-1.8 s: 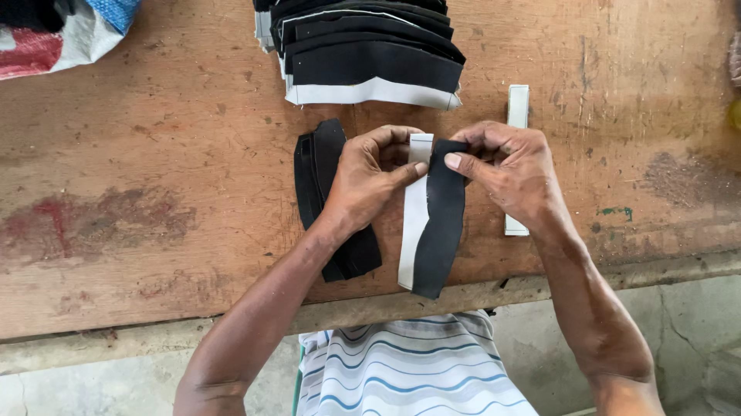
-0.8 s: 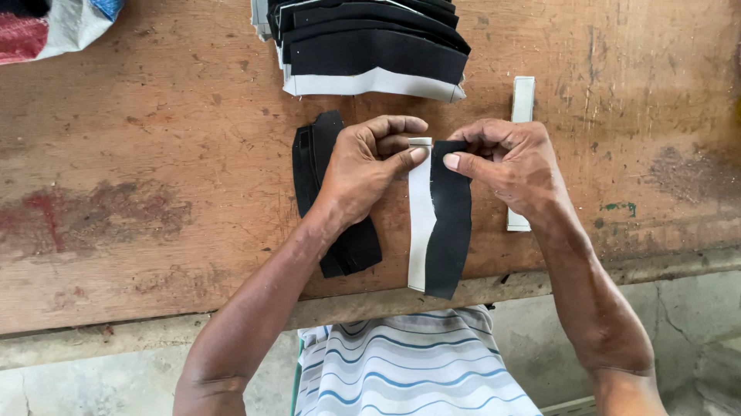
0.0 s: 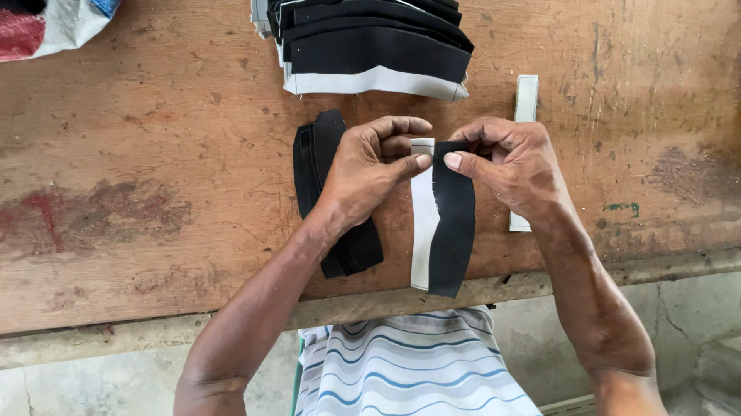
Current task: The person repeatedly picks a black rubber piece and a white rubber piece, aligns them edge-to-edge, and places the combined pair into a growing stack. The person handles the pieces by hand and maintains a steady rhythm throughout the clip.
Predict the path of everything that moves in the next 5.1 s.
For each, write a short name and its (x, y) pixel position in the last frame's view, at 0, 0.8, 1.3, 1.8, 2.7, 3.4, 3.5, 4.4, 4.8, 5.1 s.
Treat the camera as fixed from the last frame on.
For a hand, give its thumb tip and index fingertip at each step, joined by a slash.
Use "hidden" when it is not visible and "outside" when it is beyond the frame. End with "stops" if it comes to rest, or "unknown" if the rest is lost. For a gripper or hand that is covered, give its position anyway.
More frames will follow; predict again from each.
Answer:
joined black and white rubber pair: (442, 216) (450, 219) (449, 221) (442, 226) (439, 205) (351, 59) (349, 56) (373, 61) stops
small stack of black rubber strips: (316, 194) (316, 194) (316, 194) (316, 194) (316, 194) (316, 194) (316, 194) (354, 218) (361, 229) (383, 258)
black rubber strip: hidden hidden hidden hidden hidden (351, 210) (351, 210) (351, 210) (372, 230) (398, 247)
left hand: (431, 163)/(429, 129) (429, 160)/(434, 150) (429, 159)/(437, 156) (422, 153)/(429, 145) (418, 155)/(422, 146) (299, 94)/(292, 78) (293, 94)/(291, 87) (355, 169)/(362, 137) (357, 168)/(370, 138) (386, 208)/(390, 177)
right hand: (450, 160)/(451, 146) (447, 160)/(448, 154) (446, 158)/(448, 159) (431, 155)/(433, 148) (432, 157)/(432, 149) (389, 75)/outside (377, 84)/outside (389, 141)/(378, 101) (398, 181)/(394, 164) (411, 202)/(424, 193)

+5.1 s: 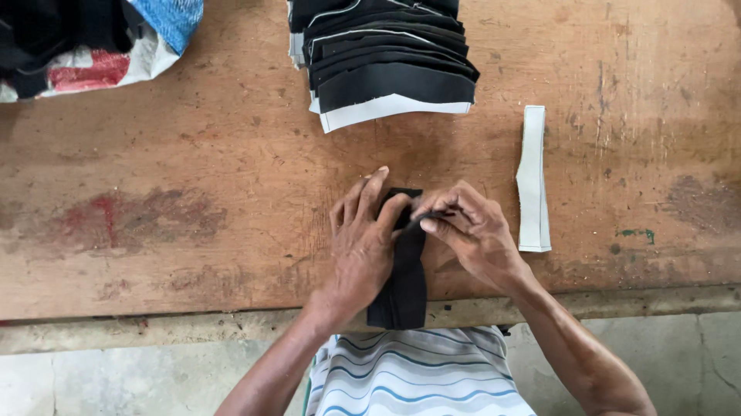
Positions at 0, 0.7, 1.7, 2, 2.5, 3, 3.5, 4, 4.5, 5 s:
small stack of black rubber strips: (396, 272) (382, 238) (382, 228) stops
black rubber strip: (409, 257) (482, 226) (470, 227) (470, 227) (470, 227) (424, 163) (415, 177) (447, 183) (436, 150) (445, 161)
white rubber strip: (531, 179) (531, 179) (512, 188) (517, 221) (516, 241) (438, 222) (432, 192) (465, 214) (533, 166) (489, 174)
left hand: (402, 227)/(407, 198) (391, 188)/(405, 164) (487, 148)/(516, 87) (470, 165)/(520, 96) (459, 187)/(431, 147) (430, 167)/(422, 94) (418, 158)/(424, 120) (446, 182)/(450, 145) (448, 172)/(444, 131) (450, 174)/(454, 144)
right hand: (425, 223)/(438, 214) (476, 176)/(485, 162) (521, 153)/(524, 144) (531, 225)/(532, 225) (513, 188)/(519, 177) (466, 215)/(487, 184) (441, 206)/(439, 170) (472, 210)/(460, 164) (526, 157)/(532, 137) (490, 180)/(494, 149)

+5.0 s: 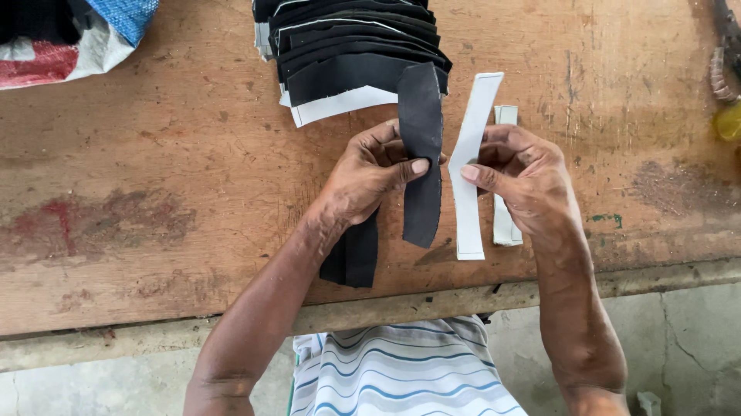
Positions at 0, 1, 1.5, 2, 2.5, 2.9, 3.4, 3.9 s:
white rubber strip: (465, 165) (462, 165) (461, 166) (452, 165) (450, 169) (444, 174) (441, 179) (439, 178)
left hand: (427, 166)/(430, 136) (432, 173)/(435, 139) (438, 176)/(435, 148) (436, 161)/(415, 130) (435, 171)/(427, 145) (430, 168)/(424, 144) (430, 172)/(424, 151) (426, 163)/(422, 139)
right hand: (467, 171)/(469, 140) (462, 169)/(465, 149) (456, 171)/(462, 155) (447, 167)/(448, 143) (447, 168)/(452, 158) (447, 168)/(454, 152) (440, 168)/(445, 160) (441, 167)/(446, 160)

